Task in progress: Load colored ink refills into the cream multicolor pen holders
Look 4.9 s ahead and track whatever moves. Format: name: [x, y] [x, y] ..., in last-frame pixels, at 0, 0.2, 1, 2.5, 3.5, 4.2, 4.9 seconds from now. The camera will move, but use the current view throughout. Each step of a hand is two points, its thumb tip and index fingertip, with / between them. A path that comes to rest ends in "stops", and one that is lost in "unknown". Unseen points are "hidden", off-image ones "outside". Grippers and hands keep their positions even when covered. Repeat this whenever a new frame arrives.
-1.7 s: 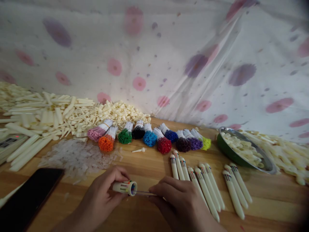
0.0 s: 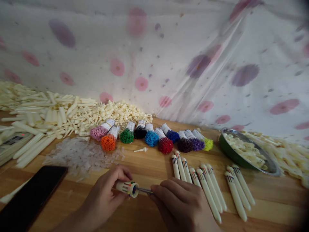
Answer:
cream multicolor pen barrel: [127, 188] [127, 188] [127, 186] [131, 186] [96, 148] [110, 182] [115, 191]
metal tweezers: [147, 191] [147, 190] [149, 189] [152, 192] [152, 165] [152, 168] [152, 168]
cream pen plunger with round cap: [141, 150] [141, 150] [141, 150] [141, 150] [141, 150] [142, 151] [131, 197]
left hand: [124, 187]/[126, 188] [123, 187]/[126, 186] [127, 185]/[127, 186] [130, 186]/[135, 182] [109, 149]/[101, 151] [112, 184]/[116, 177] [117, 189]/[122, 185]
right hand: [157, 190]/[153, 199] [158, 191]/[152, 199] [156, 192]/[151, 197] [160, 193]/[155, 205] [155, 168]/[154, 168] [147, 156]/[145, 154] [145, 195]/[135, 202]

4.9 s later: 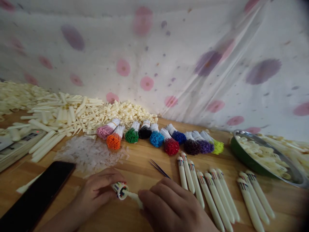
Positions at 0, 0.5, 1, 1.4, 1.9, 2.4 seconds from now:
cream multicolor pen barrel: [119, 189] [124, 191] [123, 189] [122, 188] [128, 185] [124, 180]
cream pen plunger with round cap: [135, 197] [136, 195] [137, 190] [136, 188] [140, 179] [144, 170]
left hand: [121, 188]/[126, 184] [125, 191]/[130, 185] [127, 192]/[131, 182] [129, 191]/[130, 184] [132, 187]/[132, 178] [113, 166]/[116, 178]
right hand: [149, 197]/[138, 204] [141, 199]/[134, 198] [141, 192]/[135, 192] [142, 184]/[140, 195] [142, 174]/[144, 185] [147, 164]/[149, 174]

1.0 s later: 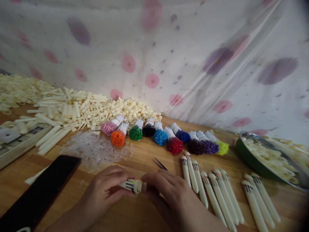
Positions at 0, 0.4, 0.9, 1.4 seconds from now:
cream multicolor pen barrel: [128, 185] [127, 184] [133, 181] [129, 176]
cream pen plunger with round cap: [143, 187] [142, 185] [145, 176] [149, 167]
left hand: [132, 188]/[136, 179] [134, 188]/[135, 180] [138, 183]/[137, 175] [118, 162]/[121, 174]
right hand: [147, 189]/[141, 188] [147, 181]/[145, 192] [147, 171]/[149, 182] [151, 162]/[153, 172]

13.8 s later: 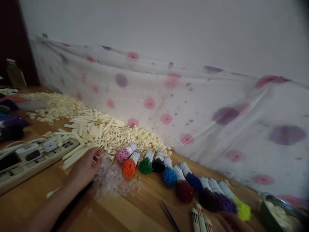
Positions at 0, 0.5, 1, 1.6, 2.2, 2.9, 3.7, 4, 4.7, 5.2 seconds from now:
cream pen plunger stem: hidden hidden hidden [140, 173] [151, 169] [157, 175] [150, 169] [151, 168] [142, 179] [134, 165]
cream slotted refill guide: hidden hidden hidden [113, 156] [130, 160] [141, 170] [128, 154] [126, 157] [115, 153] [115, 153]
left hand: [102, 156]/[102, 151] [110, 147]/[110, 142] [119, 147]/[119, 143] [116, 154]/[118, 151] [128, 164]/[132, 160] [140, 175]/[143, 171] [130, 151]/[132, 151] [127, 152]/[127, 152] [140, 182]/[150, 177] [134, 167]/[136, 166]

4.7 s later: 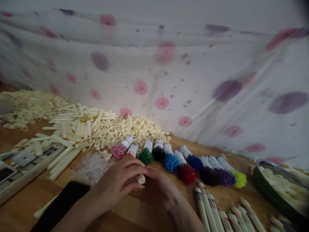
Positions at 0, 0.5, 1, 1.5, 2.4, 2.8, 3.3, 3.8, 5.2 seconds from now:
cream pen plunger stem: [141, 179] [131, 165] [132, 175] [134, 177] [137, 172] [143, 169] [141, 170] [140, 172] [158, 206]
left hand: [140, 182]/[150, 176] [131, 168]/[133, 165] [135, 177]/[134, 177] [136, 179]/[134, 180] [137, 165]/[134, 183] [140, 168]/[137, 178] [140, 165]/[135, 183] [140, 164]/[135, 182] [98, 145]/[96, 141]
right hand: [140, 171]/[136, 175] [145, 186]/[141, 186] [148, 175]/[149, 178] [144, 173]/[147, 179] [147, 166]/[150, 178] [149, 162]/[152, 176] [146, 163]/[151, 177] [146, 164]/[148, 178] [152, 184]/[150, 187]

